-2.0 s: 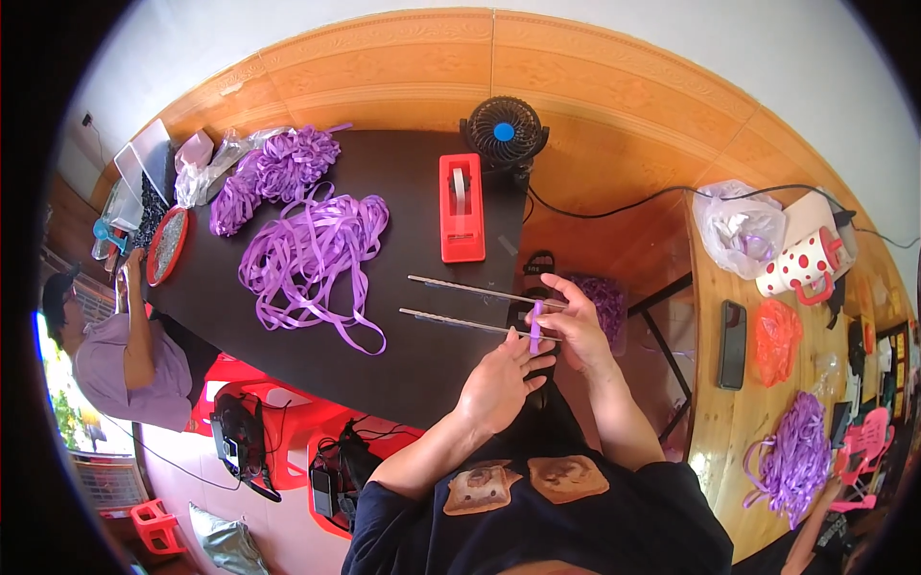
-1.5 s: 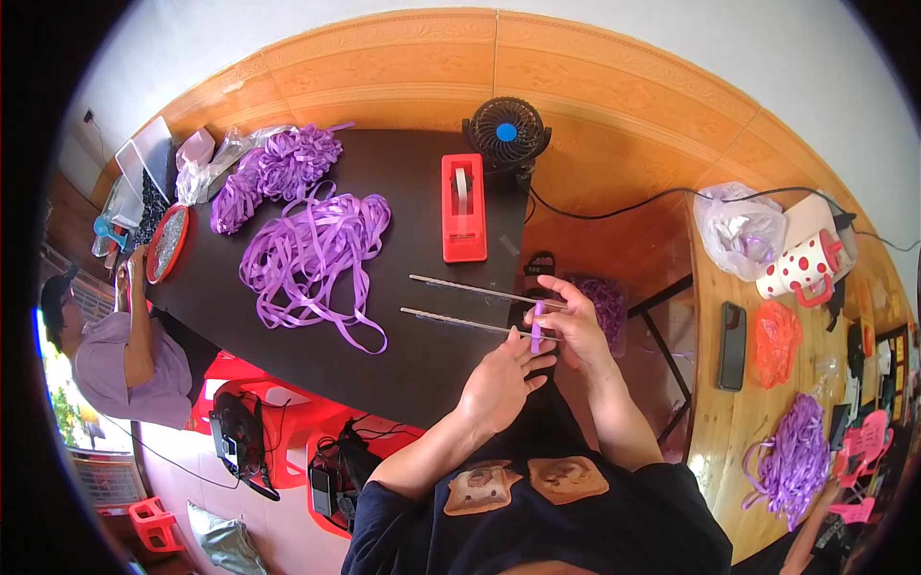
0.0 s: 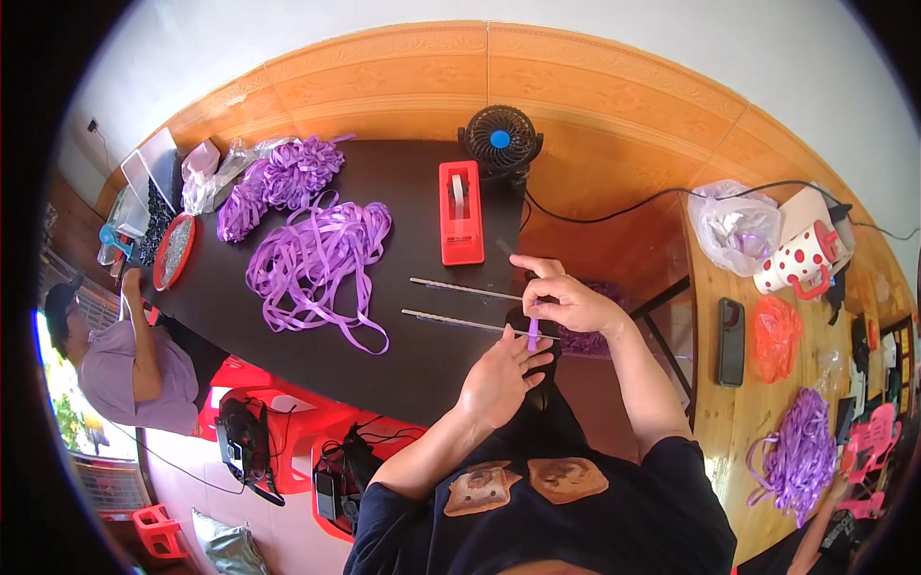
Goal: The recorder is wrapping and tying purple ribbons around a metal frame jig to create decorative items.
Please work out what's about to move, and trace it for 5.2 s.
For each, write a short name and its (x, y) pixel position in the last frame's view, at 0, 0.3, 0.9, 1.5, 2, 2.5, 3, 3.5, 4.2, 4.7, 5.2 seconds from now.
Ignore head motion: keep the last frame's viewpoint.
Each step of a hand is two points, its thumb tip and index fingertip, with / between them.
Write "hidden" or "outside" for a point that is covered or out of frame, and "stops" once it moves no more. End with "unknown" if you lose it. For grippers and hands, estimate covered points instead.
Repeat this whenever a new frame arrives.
purple ribbon: (534, 329) (533, 327) (533, 327) (533, 326) (607, 315) hidden hidden hidden hidden hidden hidden
purple ribbon: hidden hidden hidden hidden hidden (364, 300) (370, 324) (463, 348) (467, 360) (410, 322) (464, 332)
left hand: (504, 330)/(543, 338) (501, 331)/(543, 339) (501, 332)/(543, 340) (504, 333)/(543, 339) (515, 380)/(544, 367) (389, 334)/(380, 324) (391, 352)/(387, 350) (486, 436)/(496, 423) (397, 316)/(397, 309) (392, 307)/(398, 310) (266, 241)/(273, 243)
right hand: (529, 317)/(534, 315) (542, 325)/(543, 319) (536, 322)/(515, 295) (559, 313)/(531, 284) (615, 301)/(607, 280) (601, 319)/(600, 308) (495, 383)/(489, 375) (529, 367)/(519, 346) (522, 374)/(521, 356) (440, 319)/(431, 317) (550, 346)/(534, 345)

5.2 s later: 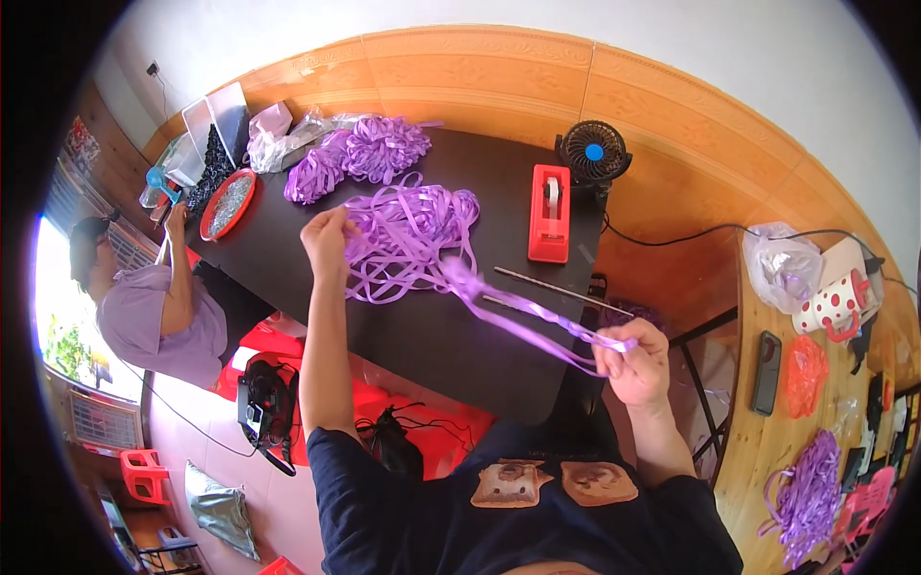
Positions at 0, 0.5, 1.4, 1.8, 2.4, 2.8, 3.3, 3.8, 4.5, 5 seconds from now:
purple ribbon: (544, 325) (562, 347) (562, 314) (600, 370) (627, 371) (621, 386) (626, 364) (612, 327) (597, 342) (595, 362)
left hand: (342, 208)/(348, 211) (416, 226)/(409, 205) (403, 205)/(410, 207) (458, 239)/(459, 225) (624, 399)/(629, 397) (613, 407)/(623, 399) (620, 373)/(627, 375) (601, 345)/(607, 334) (592, 378)/(598, 373) (590, 400)/(603, 402)
right hand: (630, 345)/(616, 343) (603, 348)/(591, 346) (619, 349)/(620, 346) (649, 368)/(650, 361) (640, 391)/(644, 351) (638, 392)/(634, 380) (643, 346)/(642, 334) (623, 303)/(621, 294) (589, 342)/(588, 336) (585, 414)/(585, 414)

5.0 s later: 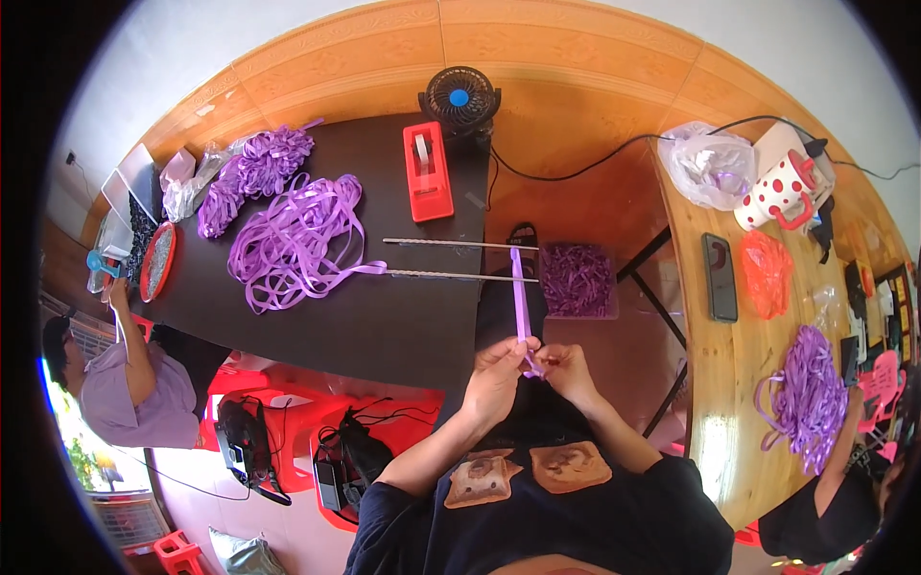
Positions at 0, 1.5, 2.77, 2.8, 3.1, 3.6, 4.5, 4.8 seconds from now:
purple ribbon: (521, 309) (519, 332) (517, 326) (516, 325) (516, 317) (518, 305) stops
left hand: (519, 349)/(535, 348) (524, 425)/(521, 419) (519, 306)/(526, 304) (518, 307)/(528, 307) (513, 310)/(524, 311) (517, 345)/(530, 343) (510, 269)/(527, 250) (511, 269)/(522, 244)
right hand: (531, 365)/(531, 365) (524, 432)/(526, 430) (522, 423)/(520, 418) (522, 422)/(520, 417) (553, 327)/(545, 310) (520, 305)/(516, 301) (516, 357)/(518, 345) (514, 359)/(515, 346)

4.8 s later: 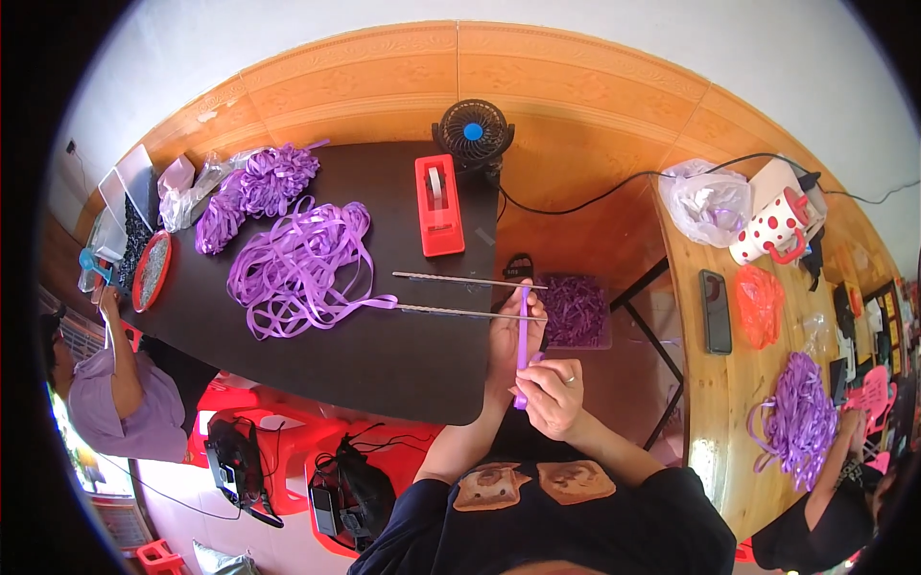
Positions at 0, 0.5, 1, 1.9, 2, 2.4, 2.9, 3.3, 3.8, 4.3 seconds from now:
purple ribbon: (522, 342) (519, 346) (529, 271) (517, 312) (519, 310) (520, 333) stops
left hand: (516, 305)/(527, 281) (515, 309)/(521, 297) (515, 316)/(518, 299) (516, 310)/(524, 306) (522, 322)/(531, 319) (519, 361)/(530, 359) (519, 363)/(529, 359) (513, 395)/(518, 392) (517, 400)/(521, 405) (528, 402)/(529, 391)
right hand: (520, 394)/(522, 382) (520, 396)/(520, 379) (532, 233)/(529, 245) (525, 313)/(520, 324) (534, 329)/(530, 338) (541, 390)/(540, 376) (521, 419)/(520, 407) (522, 423)/(513, 409) (527, 382)/(519, 371) (523, 364)/(524, 353)

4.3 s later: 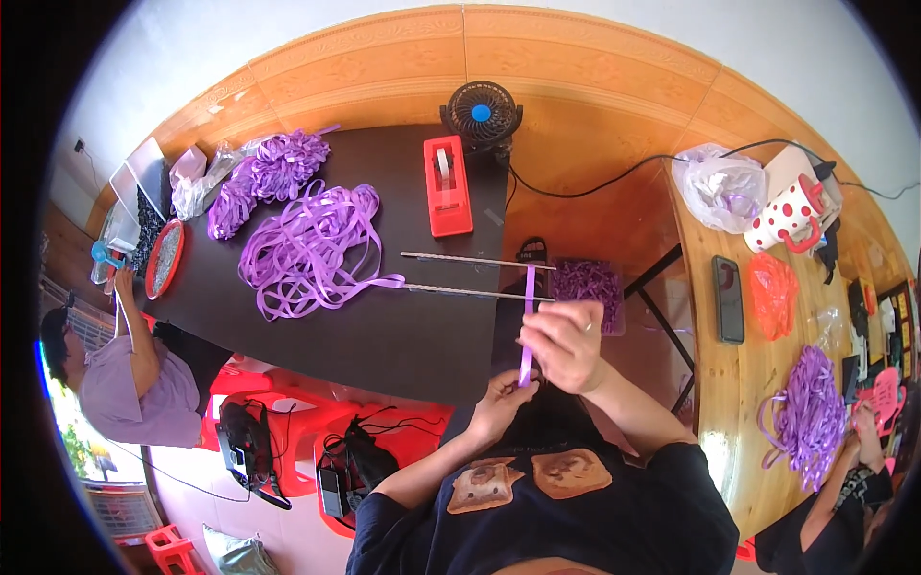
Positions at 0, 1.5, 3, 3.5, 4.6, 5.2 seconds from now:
purple ribbon: (528, 319) (526, 285) (531, 288) (532, 292) hidden (532, 293)
piece of clear tape: hidden hidden hidden hidden (455, 214) (537, 246)
left hand: (536, 386)/(538, 375) (526, 299)/(533, 295) (510, 291)/(531, 308) (497, 288)/(541, 302) (512, 298)/(536, 291) (498, 291)/(539, 304)
right hand: (531, 346)/(531, 334) (549, 316)/(545, 316) (530, 315)/(527, 326) (541, 237)/(537, 229) (456, 227)/(463, 232) (548, 262)/(553, 268)

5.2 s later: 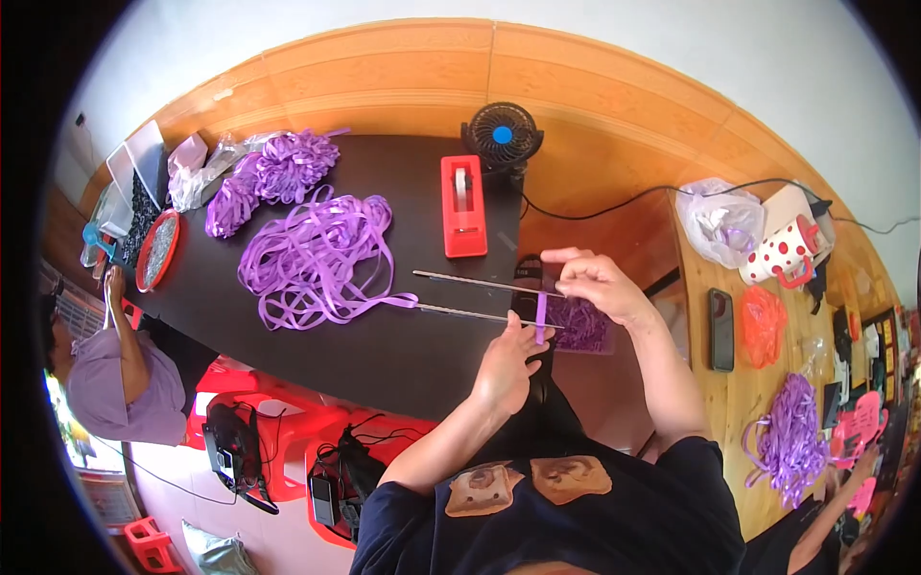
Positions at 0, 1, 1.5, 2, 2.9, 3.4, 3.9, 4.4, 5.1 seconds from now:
right hand: (561, 290)/(565, 296) (536, 316)/(554, 314) (536, 302)/(565, 304) (555, 317)/(548, 315) (526, 316)/(516, 311) (548, 311)/(547, 272) (539, 311)/(540, 273) (571, 288)/(532, 273) (546, 315)/(546, 315)

